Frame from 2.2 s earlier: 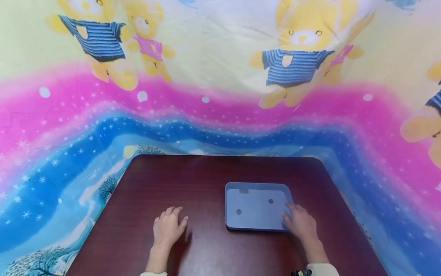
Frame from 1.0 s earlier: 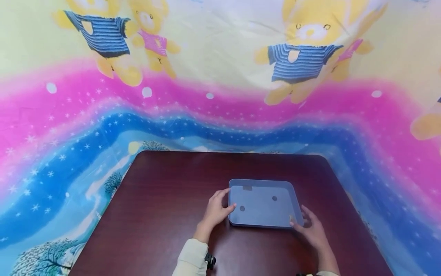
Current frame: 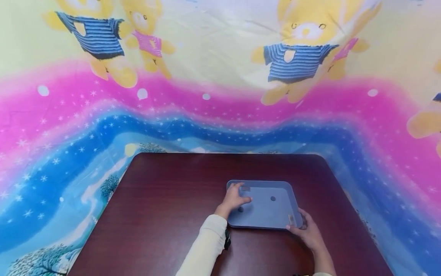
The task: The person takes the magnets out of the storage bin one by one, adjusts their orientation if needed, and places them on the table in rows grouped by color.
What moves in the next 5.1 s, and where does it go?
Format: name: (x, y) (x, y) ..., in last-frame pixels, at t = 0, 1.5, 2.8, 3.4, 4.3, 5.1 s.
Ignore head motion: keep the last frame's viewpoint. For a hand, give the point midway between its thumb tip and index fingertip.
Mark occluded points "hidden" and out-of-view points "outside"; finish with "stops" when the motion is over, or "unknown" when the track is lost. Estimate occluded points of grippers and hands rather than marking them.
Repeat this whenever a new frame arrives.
rectangular pinkish magnet: (245, 189) (251, 193) (253, 195) (252, 195) (254, 197) (249, 200)
left hand: (250, 192) (254, 195) (253, 196) (251, 198) (255, 201) (252, 204)

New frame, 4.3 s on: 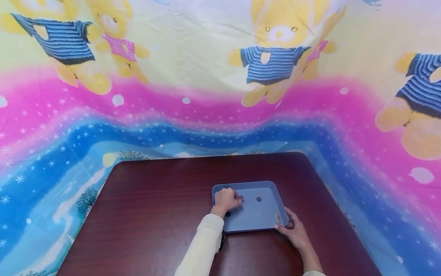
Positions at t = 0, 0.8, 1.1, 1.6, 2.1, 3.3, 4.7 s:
rectangular pinkish magnet: (240, 199) (235, 202) (231, 205) (217, 201) (203, 200) (199, 201) (197, 202)
left hand: (241, 202) (238, 205) (233, 207) (219, 204) (205, 202) (199, 204) (201, 199)

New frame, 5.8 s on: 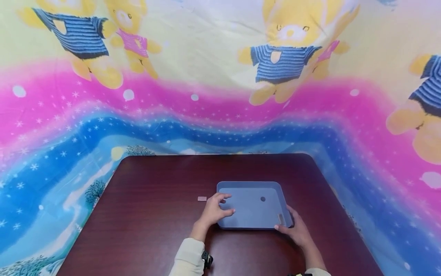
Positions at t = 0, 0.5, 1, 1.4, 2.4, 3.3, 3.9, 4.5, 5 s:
left hand: (235, 205) (239, 206) (238, 208) (239, 208) (241, 211) (243, 209) (243, 208) (239, 213) (230, 214)

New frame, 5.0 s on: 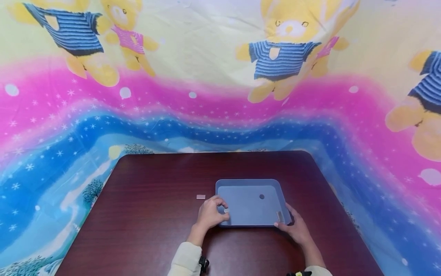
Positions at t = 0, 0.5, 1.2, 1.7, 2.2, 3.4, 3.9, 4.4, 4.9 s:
round grey-green magnet: (227, 210) (210, 211) (201, 219) stops
left hand: (229, 212) (213, 213) (203, 221) (204, 223) (204, 223) (239, 211) (256, 212) (263, 212) (271, 215)

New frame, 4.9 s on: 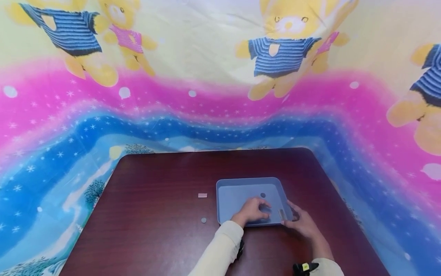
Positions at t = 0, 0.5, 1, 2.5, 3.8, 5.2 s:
rectangular pinkish magnet: (283, 214) (283, 214) (282, 216) (277, 218) (274, 211) (231, 200)
left hand: (273, 213) (281, 215) (282, 215) (278, 218) (276, 214) (232, 203)

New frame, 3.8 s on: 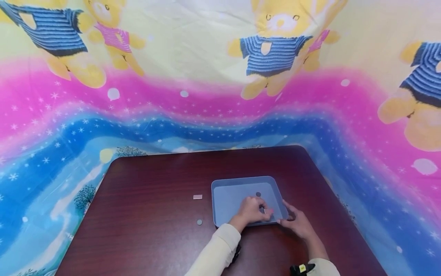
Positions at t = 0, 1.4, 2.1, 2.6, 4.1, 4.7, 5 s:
rectangular pinkish magnet: (269, 211) (226, 201) (202, 202) (185, 202) (171, 201) stops
left hand: (271, 214) (227, 204) (203, 204) (186, 204) (171, 205) (168, 203) (167, 202)

